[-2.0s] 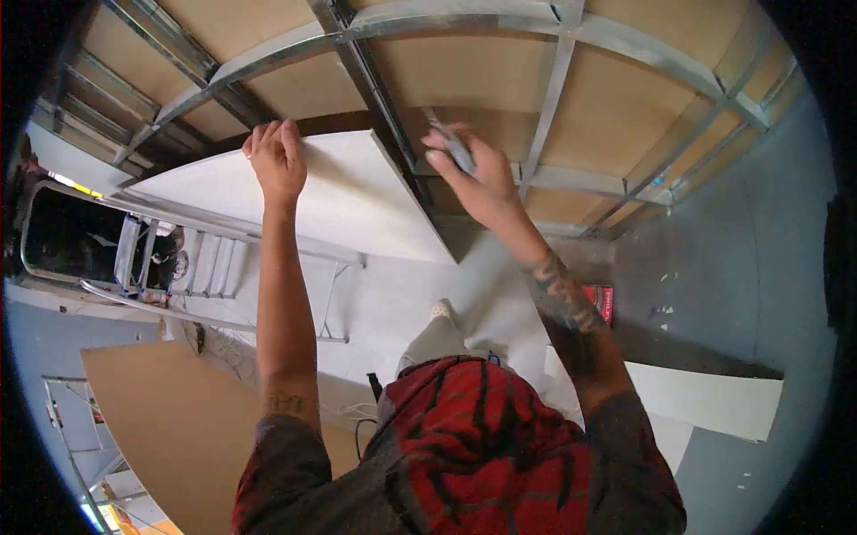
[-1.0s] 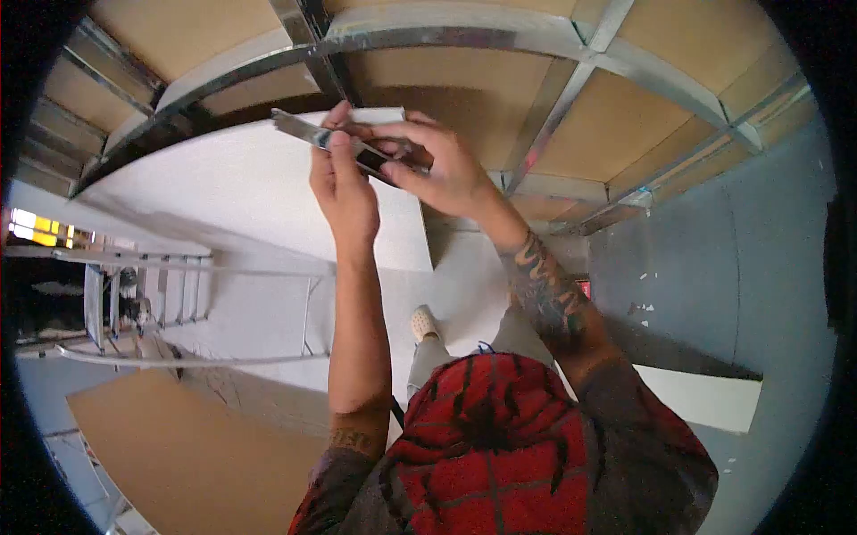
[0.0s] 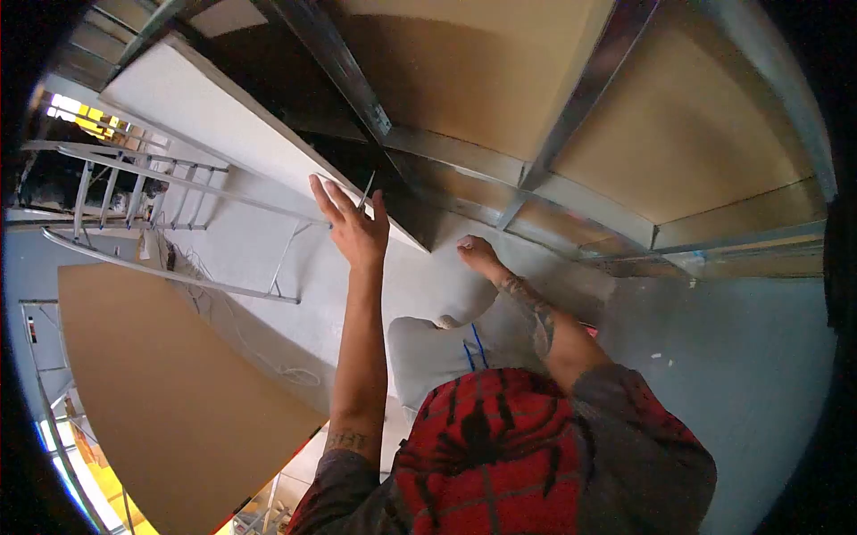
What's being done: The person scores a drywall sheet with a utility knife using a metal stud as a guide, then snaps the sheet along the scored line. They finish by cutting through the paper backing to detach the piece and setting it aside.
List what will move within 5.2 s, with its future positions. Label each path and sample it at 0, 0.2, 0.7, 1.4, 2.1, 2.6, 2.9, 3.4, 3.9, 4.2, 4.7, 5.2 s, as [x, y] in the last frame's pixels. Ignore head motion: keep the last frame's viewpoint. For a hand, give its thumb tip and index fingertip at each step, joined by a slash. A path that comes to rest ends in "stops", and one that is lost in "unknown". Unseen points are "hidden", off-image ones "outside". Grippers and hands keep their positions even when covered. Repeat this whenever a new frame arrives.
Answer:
utility knife: [364, 201] [392, 223] [400, 208] [403, 214] [378, 298] [175, 79] [191, 68] [295, 166] [344, 195] [295, 156] [341, 203] [370, 253]
white drywall sheet: [228, 127] [249, 142] [295, 154] [294, 158] [127, 136] [141, 119] [147, 113] [159, 133] [127, 137] [150, 67] [135, 75] hidden
left hand: [379, 195]/[324, 180] [400, 215]/[357, 209] [399, 208]/[377, 195] [399, 213]/[373, 202] [386, 314]/[376, 300] [179, 107]/[156, 129] [200, 103]/[176, 126] [297, 178]/[281, 188] [347, 216]/[332, 205] [302, 173]/[286, 149] [349, 219]/[333, 209] [435, 350]/[430, 339]
right hand: [455, 245]/[457, 242] [442, 242]/[443, 239] [414, 241]/[415, 239] [472, 221]/[473, 213] [162, 45]/[153, 33] [165, 55]/[155, 43] [179, 58]/[166, 46] [165, 60]/[161, 52] [166, 47]/[170, 32] [219, 3]/[247, 2] [157, 29]/[191, 21] unknown

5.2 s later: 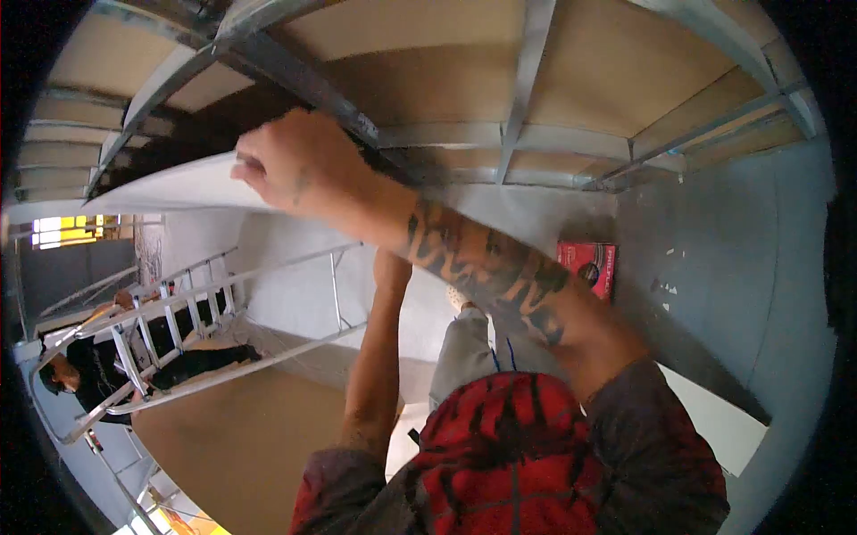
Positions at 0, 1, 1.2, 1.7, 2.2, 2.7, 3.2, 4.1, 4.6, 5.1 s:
utility knife: [352, 205] [397, 244] [395, 245] [408, 233] [413, 237] [418, 238] [428, 235] [432, 233] [436, 236] [443, 240]
white drywall sheet: [194, 187] [237, 198] [242, 193] [285, 197] [302, 200] [326, 208] [346, 209] [357, 214] [394, 219] [387, 218]
left hand: [406, 245]/[403, 241] [402, 252]/[392, 247] [401, 255]/[390, 251] [414, 242]/[405, 239] [418, 246]/[410, 244] [424, 244]/[417, 243] [431, 242]/[425, 240] [436, 241]/[431, 238] [439, 242]/[434, 242] [443, 241]/[444, 245]
right hand: [239, 176]/[252, 167] [328, 235]/[334, 219] [355, 232]/[359, 220] [366, 225]/[370, 213] [383, 225]/[389, 217] [402, 225]/[407, 219] stops

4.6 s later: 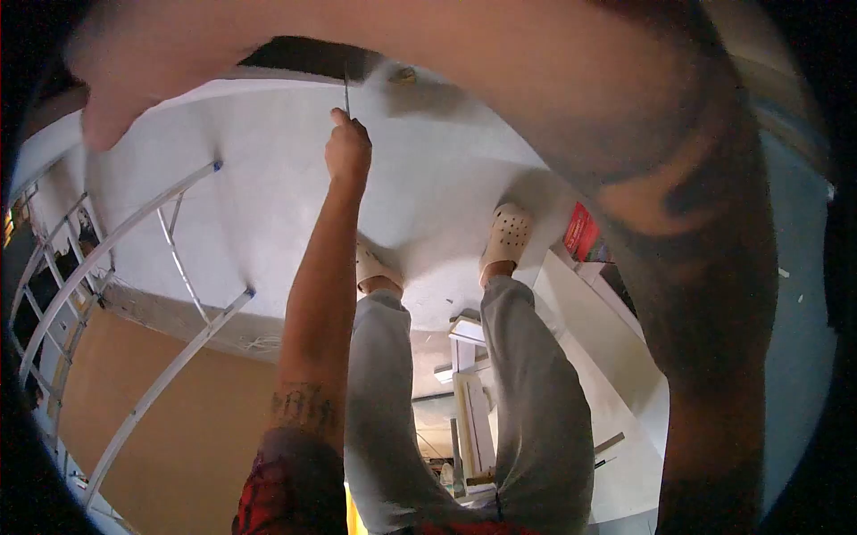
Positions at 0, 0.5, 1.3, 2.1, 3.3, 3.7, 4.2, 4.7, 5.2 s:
utility knife: [347, 107] [364, 117] [396, 137] [455, 173] [470, 170] [531, 328] hidden hidden hidden
white drywall sheet: [201, 88] [189, 89] [174, 90] [123, 122] hidden hidden hidden hidden hidden
left hand: [355, 121]/[342, 121] [365, 116]/[366, 124] [394, 149]/[409, 154] [351, 44]/[350, 38] [411, 90]/[411, 83] [498, 387]/[490, 331] unknown

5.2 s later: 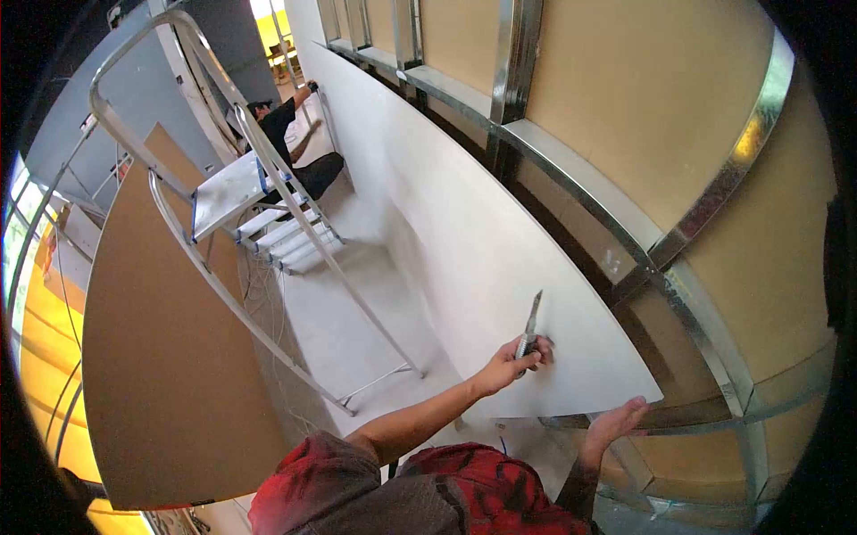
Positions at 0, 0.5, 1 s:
utility knife: [528, 337] [550, 329] [570, 318]
white drywall sheet: [462, 241] [472, 235] [484, 236]
left hand: [540, 355]/[546, 348] [559, 351]/[564, 340] [578, 337]/[582, 325]
right hand: [639, 398]/[640, 396] [650, 391]/[651, 388] [669, 365]/[663, 361]

